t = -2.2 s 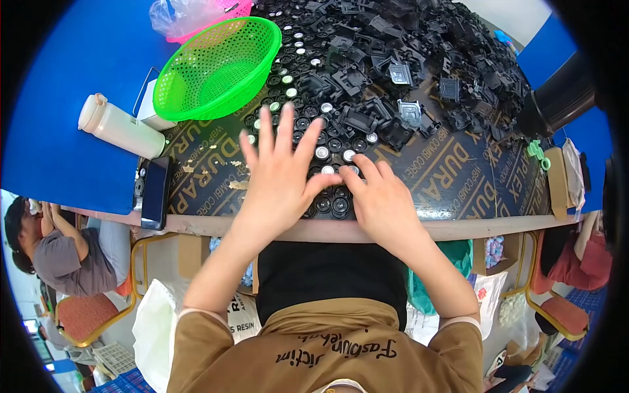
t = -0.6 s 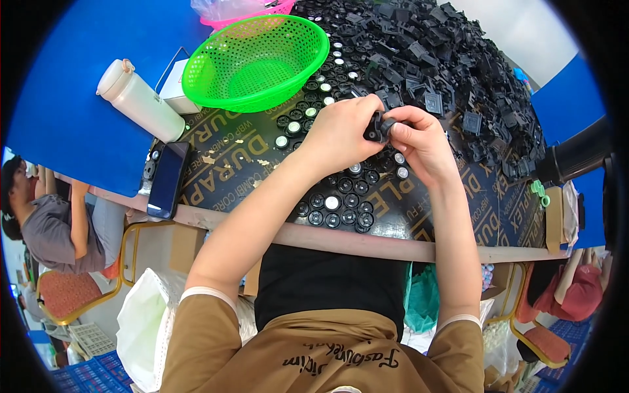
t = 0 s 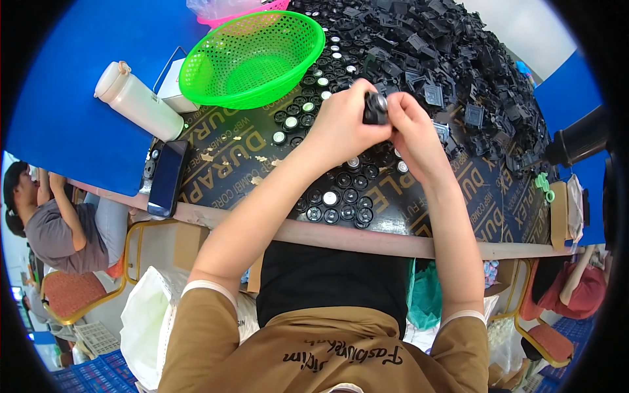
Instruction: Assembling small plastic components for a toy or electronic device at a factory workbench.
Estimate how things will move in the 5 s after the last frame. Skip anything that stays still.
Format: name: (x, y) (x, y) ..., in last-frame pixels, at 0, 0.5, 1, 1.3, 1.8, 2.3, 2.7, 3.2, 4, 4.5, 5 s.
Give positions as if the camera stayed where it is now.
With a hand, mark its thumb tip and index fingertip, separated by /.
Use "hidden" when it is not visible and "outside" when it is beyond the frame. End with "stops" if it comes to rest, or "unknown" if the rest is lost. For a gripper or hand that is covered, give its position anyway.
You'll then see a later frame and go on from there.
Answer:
black plastic toy chassis: (372, 108) (351, 106) (355, 106) (356, 106) (248, 45) (230, 68) stops
black plastic toy chassis: hidden hidden hidden hidden (372, 133) (374, 127) (375, 122) (374, 116) (358, 107) (348, 101) (356, 104)
small black wheel with silver hub: (381, 103) (355, 88) (357, 88) (350, 85) hidden hidden hidden hidden hidden hidden hidden
small black wheel with silver hub: hidden (397, 113) (360, 127) (361, 124) (251, 37) hidden hidden hidden hidden hidden hidden
small black wheel with silver hub: hidden hidden hidden hidden hidden hidden (403, 167) (412, 139) (376, 104) (352, 83) (355, 84)
small black wheel with silver hub: hidden hidden hidden hidden hidden hidden hidden hidden hidden (407, 112) (368, 134)
left hand: (387, 126)/(375, 98) (339, 68)/(365, 84) (335, 74)/(365, 87) (327, 75)/(352, 79) (275, 42)/(235, 3) (369, 147)/(396, 132) (370, 141)/(383, 107) (388, 138)/(380, 113) (371, 147)/(378, 125) (339, 67)/(360, 77) (335, 72)/(363, 82)
right hand: (383, 103)/(384, 104) (393, 108)/(391, 106) (363, 132)/(369, 108) (356, 127)/(360, 88) (375, 169)/(363, 155) (381, 183)/(369, 164) (417, 169)/(414, 166) (412, 149)/(409, 132) (375, 138)/(387, 128) (398, 112)/(390, 101) (366, 140)/(372, 126)

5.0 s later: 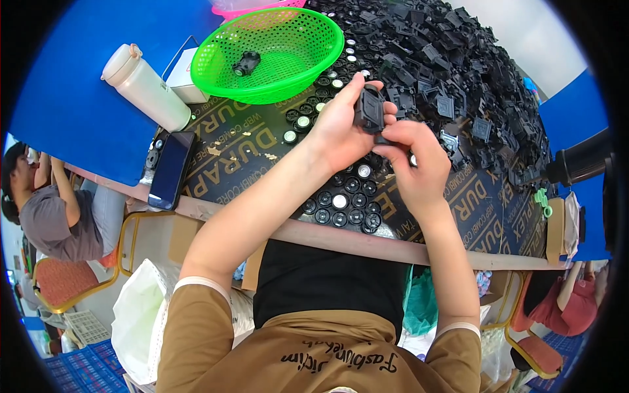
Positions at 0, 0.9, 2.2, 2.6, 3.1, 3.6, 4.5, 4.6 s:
black plastic toy chassis: (370, 108) (295, 40) (255, 64) stops
black plastic toy chassis: hidden (369, 97) (377, 103) (390, 132) (405, 167) (400, 177) (370, 112) (369, 114)
small black wheel with silver hub: (383, 140) (301, 29) hidden hidden hidden hidden hidden hidden
small black wheel with silver hub: hidden hidden hidden (435, 155) (433, 162) (414, 153) (377, 136) (374, 141)
left hand: (352, 75)/(379, 87) (324, 39)/(316, 14) (388, 124)/(392, 99) (397, 144)/(386, 118) (399, 175)/(398, 155) (386, 183)/(389, 162) (345, 74)/(379, 91) (342, 76)/(376, 92)
right hand: (380, 145)/(388, 132) (414, 143)/(409, 133) (410, 167)/(419, 157) (416, 154)/(419, 143) (415, 179)/(424, 160) (403, 175)/(398, 157) (380, 143)/(387, 133) (379, 145)/(386, 135)

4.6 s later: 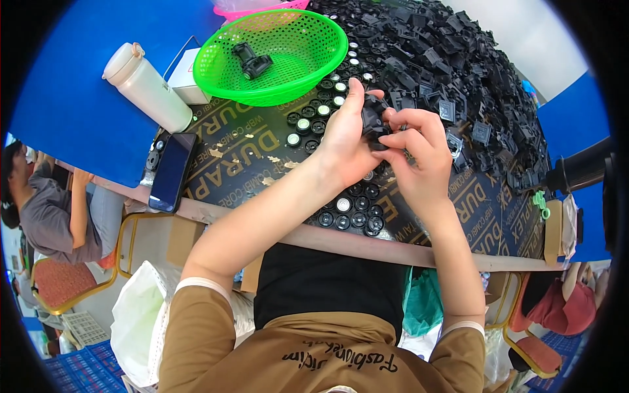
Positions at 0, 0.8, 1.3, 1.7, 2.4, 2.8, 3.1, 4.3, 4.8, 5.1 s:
black plastic toy chassis: (374, 118) (387, 123) (314, 86) (259, 67) stops
black plastic toy chassis: hidden hidden (383, 105) (382, 104) (382, 103) (393, 135) (392, 139) (374, 125) (366, 114) (376, 117)
small black wheel with silver hub: hidden hidden (391, 156) (391, 155) (408, 131) (407, 134) (405, 145) (374, 139) hidden hidden
small black wheel with silver hub: hidden hidden hidden hidden hidden hidden hidden (428, 129) (406, 131) (382, 148)
left hand: (347, 80)/(381, 96) (362, 89)/(386, 103) (348, 59)/(362, 46) (370, 109)/(386, 99) (378, 116)/(381, 92) (394, 140)/(392, 123) (389, 145)/(390, 127) (382, 83)/(399, 106) (359, 84)/(374, 97) (362, 90)/(385, 103)
right hand: (383, 149)/(391, 139) (389, 154)/(387, 132) (396, 164)/(393, 150) (393, 162)/(393, 149) (403, 138)/(399, 124) (411, 138)/(410, 124) (407, 151)/(407, 136) (420, 125)/(417, 111) (405, 134)/(396, 117) (385, 150)/(389, 139)

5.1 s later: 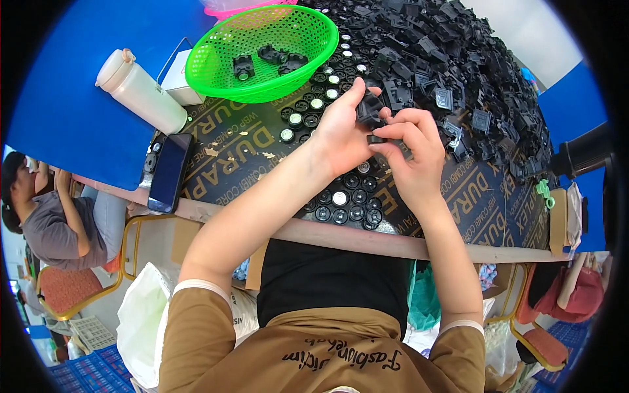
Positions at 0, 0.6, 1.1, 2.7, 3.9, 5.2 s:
black plastic toy chassis: (370, 108) (382, 117) (253, 63) stops
black plastic toy chassis: hidden hidden hidden (362, 95) (371, 100) (392, 131)
left hand: (354, 81)/(378, 93) (376, 76)/(387, 84) (369, 86)/(391, 72) (373, 94)/(379, 87) (392, 117)/(390, 91) (379, 137)/(397, 115)
right hand: (380, 141)/(383, 129) (380, 137)/(386, 115) (388, 152)/(370, 125) (396, 144)/(389, 139) (384, 138)/(383, 116) (398, 133)/(394, 114)

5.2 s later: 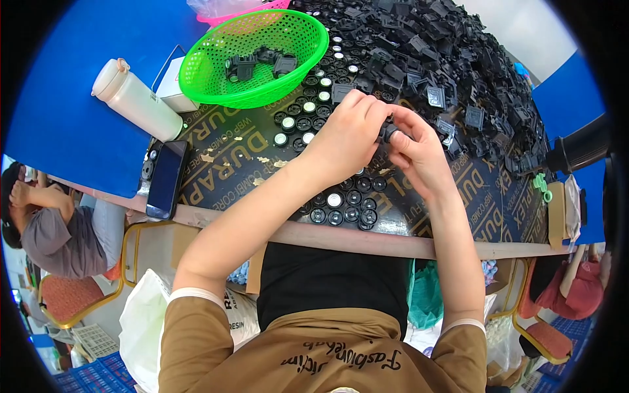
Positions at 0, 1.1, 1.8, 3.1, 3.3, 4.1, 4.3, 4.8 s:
black plastic toy chassis: (384, 132) (359, 106) (368, 117) (258, 81) stops
black plastic toy chassis: (343, 93) (343, 93) (343, 93) (363, 98) (355, 95) (377, 138) (378, 149) (365, 103)
small black wheel with silver hub: (391, 133) (360, 88) (366, 94) hidden hidden hidden hidden hidden
small black wheel with silver hub: hidden hidden hidden hidden hidden (387, 139) (386, 149) (375, 112)
small black wheel with silver hub: hidden hidden hidden hidden hidden (410, 132) (400, 141) (393, 127)
left hand: (372, 137)/(388, 115) (340, 79)/(371, 87) (350, 90)/(371, 91) (360, 113)/(364, 76) (361, 110)/(362, 78) (369, 145)/(365, 131) (365, 154)/(369, 136) (386, 123)/(368, 92)
right hand: (390, 133)/(386, 115) (371, 138)/(370, 129) (371, 138)/(374, 90) (370, 149)/(363, 136) (373, 142)/(369, 132) (388, 142)/(389, 120) (385, 147)/(378, 121) (393, 121)/(377, 109)

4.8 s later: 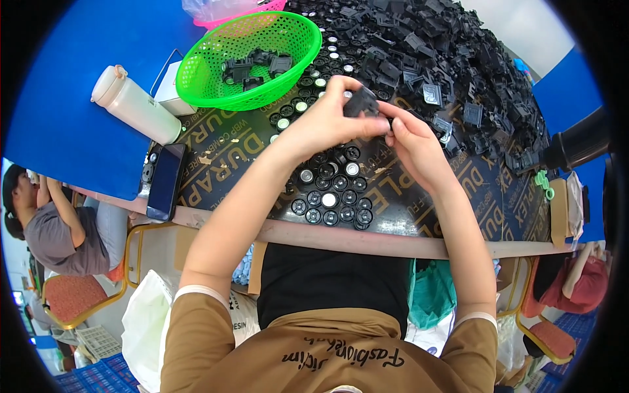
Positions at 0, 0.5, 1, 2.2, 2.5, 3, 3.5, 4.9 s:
black plastic toy chassis: (360, 102) (361, 89) (360, 92) (271, 55) stops
black plastic toy chassis: hidden hidden hidden (391, 126) (390, 128) (360, 74) (384, 109) (370, 100)
small black wheel with silver hub: (371, 111) (357, 75) hidden hidden hidden hidden hidden hidden
small black wheel with silver hub: (390, 126) (385, 109) (369, 115) hidden hidden hidden hidden hidden
small black wheel with silver hub: hidden hidden hidden hidden hidden (414, 107) (401, 115) (371, 82)
small black wheel with silver hub: hidden hidden hidden hidden hidden hidden (423, 113) (380, 122)
left hand: (382, 121)/(364, 91) (342, 59)/(367, 73) (334, 65)/(361, 73) (366, 83)/(395, 76) (382, 135)/(400, 116) (373, 96)/(368, 63) (386, 127)/(381, 104) (355, 70)/(381, 83)
right hand: (390, 120)/(374, 108) (381, 117)/(378, 104) (369, 121)/(374, 108) (361, 174)/(350, 147) (361, 181)/(358, 165) (423, 98)/(404, 96) (405, 109)/(401, 97) (377, 125)/(384, 110)

